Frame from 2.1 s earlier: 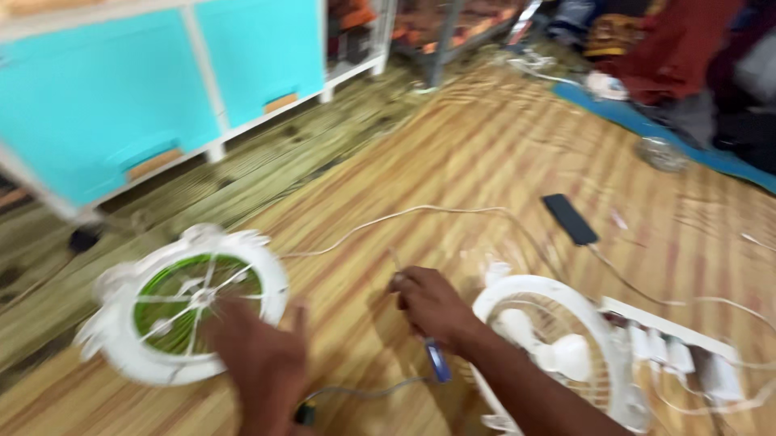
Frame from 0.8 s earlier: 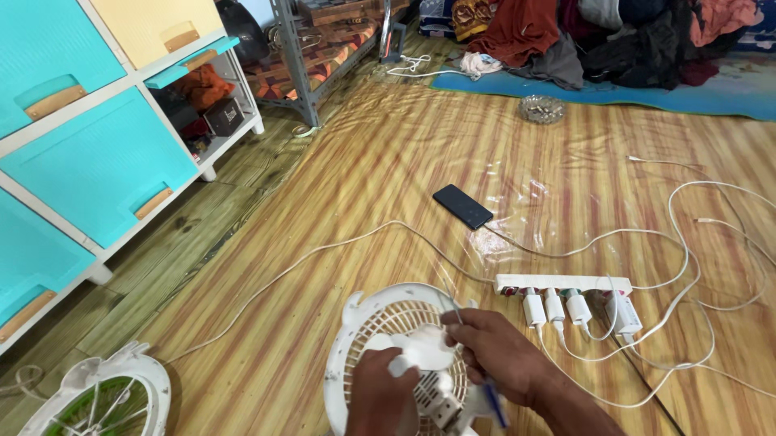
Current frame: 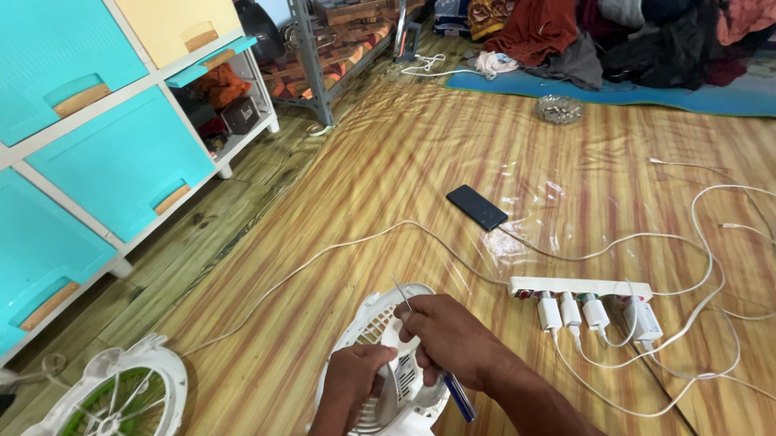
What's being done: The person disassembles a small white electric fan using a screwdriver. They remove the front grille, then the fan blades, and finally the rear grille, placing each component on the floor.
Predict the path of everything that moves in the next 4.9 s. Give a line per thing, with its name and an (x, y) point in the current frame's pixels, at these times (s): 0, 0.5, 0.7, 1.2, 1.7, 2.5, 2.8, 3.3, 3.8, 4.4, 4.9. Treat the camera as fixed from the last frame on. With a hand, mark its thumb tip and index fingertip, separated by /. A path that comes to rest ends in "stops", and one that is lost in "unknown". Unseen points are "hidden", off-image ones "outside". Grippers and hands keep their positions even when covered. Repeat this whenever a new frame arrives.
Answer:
blue-handled screwdriver: (438, 360) (456, 391) (461, 393) (456, 391) (462, 397) (459, 393) (460, 394) (459, 394) (466, 389) (475, 383) (443, 367)
white three-blade fan propeller: (395, 369) (409, 377) (413, 376) (414, 372) (417, 373) (419, 377) (419, 377) (419, 380) (413, 371) (381, 349) (379, 357)
white rear fan grille with motor: (386, 367) (409, 375) (413, 370) (415, 371) (419, 369) (420, 371) (418, 372) (418, 375) (414, 371) stops
left hand: (392, 352)/(394, 359) (389, 347)/(394, 352) (383, 347)/(384, 354) (397, 364)/(370, 359) (408, 361)/(408, 374) (412, 364)/(411, 360) (412, 365)/(412, 365) (411, 369)/(412, 374) (402, 359)/(409, 360) (357, 351)/(378, 346) (352, 365)/(372, 352)
right hand: (404, 315)/(401, 335) (407, 352)/(422, 362) (425, 346)/(435, 364) (428, 356)/(442, 385) (425, 355)/(439, 380) (425, 362)/(441, 381) (427, 359)/(431, 381) (424, 363)/(426, 384) (435, 343)/(415, 353) (435, 353)/(437, 365) (398, 350)/(394, 350)

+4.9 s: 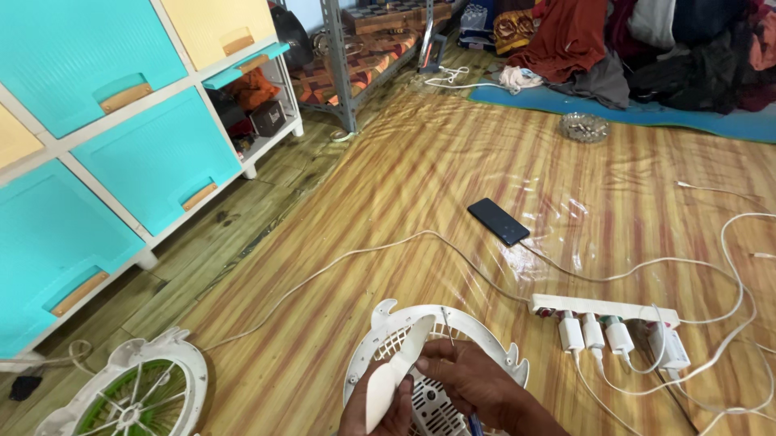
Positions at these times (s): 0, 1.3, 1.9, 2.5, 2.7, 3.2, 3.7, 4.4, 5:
blue-handled screwdriver: (462, 380) (465, 368) (480, 371) (455, 382) (455, 384) (449, 370) (437, 372) (327, 385) (259, 409)
white three-blade fan propeller: (399, 367) (416, 350) (389, 346) (387, 358) (385, 363) (370, 364) (363, 364) (248, 388) (157, 414)
left hand: (368, 374)/(387, 362) (415, 366)/(410, 346) (390, 355)/(392, 336) (392, 366)/(384, 337) (392, 369)/(381, 338) (375, 374)/(377, 345) (372, 371)/(372, 340) (277, 388)/(287, 378) (212, 407)/(198, 418)
right hand: (418, 361)/(412, 361) (428, 350)/(436, 367) (443, 351)/(440, 362) (433, 382)/(439, 386) (431, 388)/(436, 380) (413, 353)/(414, 359) (396, 364)/(399, 368) (284, 381)/(297, 379) (214, 398)/(220, 390)

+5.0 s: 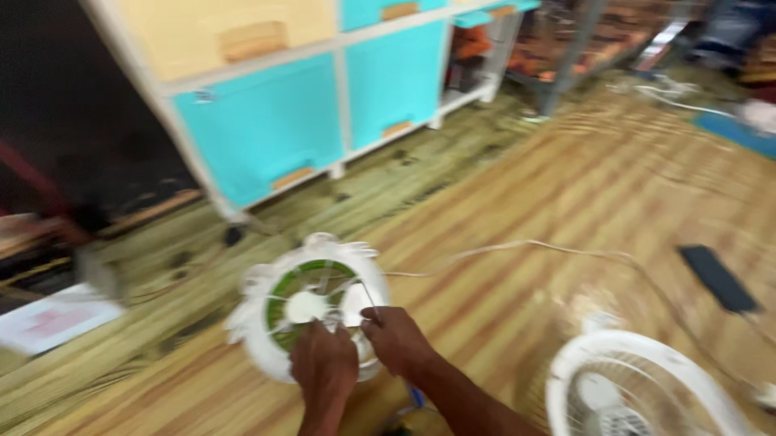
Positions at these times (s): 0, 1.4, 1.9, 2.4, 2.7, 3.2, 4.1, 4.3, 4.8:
blue-handled screwdriver: (394, 349) (607, 422) (616, 398) (644, 398) (639, 411) (604, 401) (603, 379) (609, 381) (606, 363)
white three-blade fan propeller: (332, 317) (394, 328) stops
white rear fan grille with motor: (637, 409) (618, 382) (617, 387) (595, 372) (562, 351) hidden hidden (593, 337) (620, 348)
left hand: (345, 329)/(327, 333) (565, 430)/(560, 362) (572, 427)/(555, 365) (569, 412)/(514, 341) (554, 370)/(497, 333) unknown
right hand: (361, 323)/(358, 317) (584, 399)/(564, 383) (608, 369)/(591, 369) (629, 371)/(616, 386) (624, 374)/(607, 377) (601, 364)/(567, 370) (582, 355)/(569, 351) (589, 355)/(575, 346) (584, 346)/(566, 337)

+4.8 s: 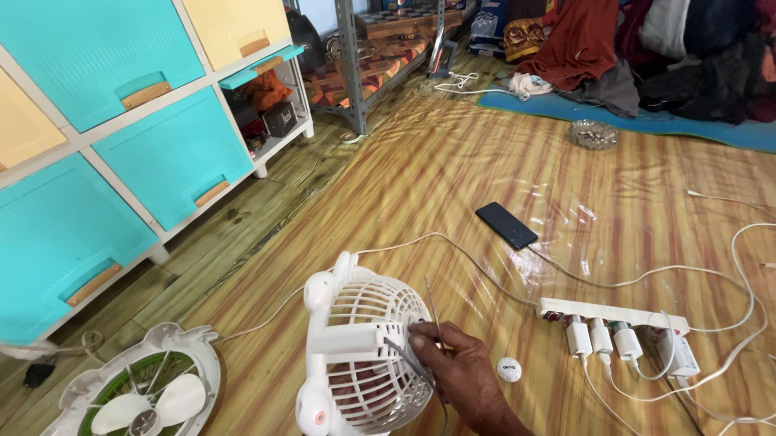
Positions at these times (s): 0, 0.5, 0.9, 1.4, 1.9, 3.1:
blue-handled screwdriver: (441, 346) (435, 334) (460, 347) (475, 386) (490, 407) hidden
white rear fan grille with motor: (366, 351) (369, 347) (379, 344) (380, 351) (406, 366) (412, 369)
right hand: (414, 340)/(408, 334) (412, 331)/(404, 348) (435, 332)/(433, 358) (439, 352)/(451, 361) (462, 367)/(466, 367) (478, 348)/(505, 346)

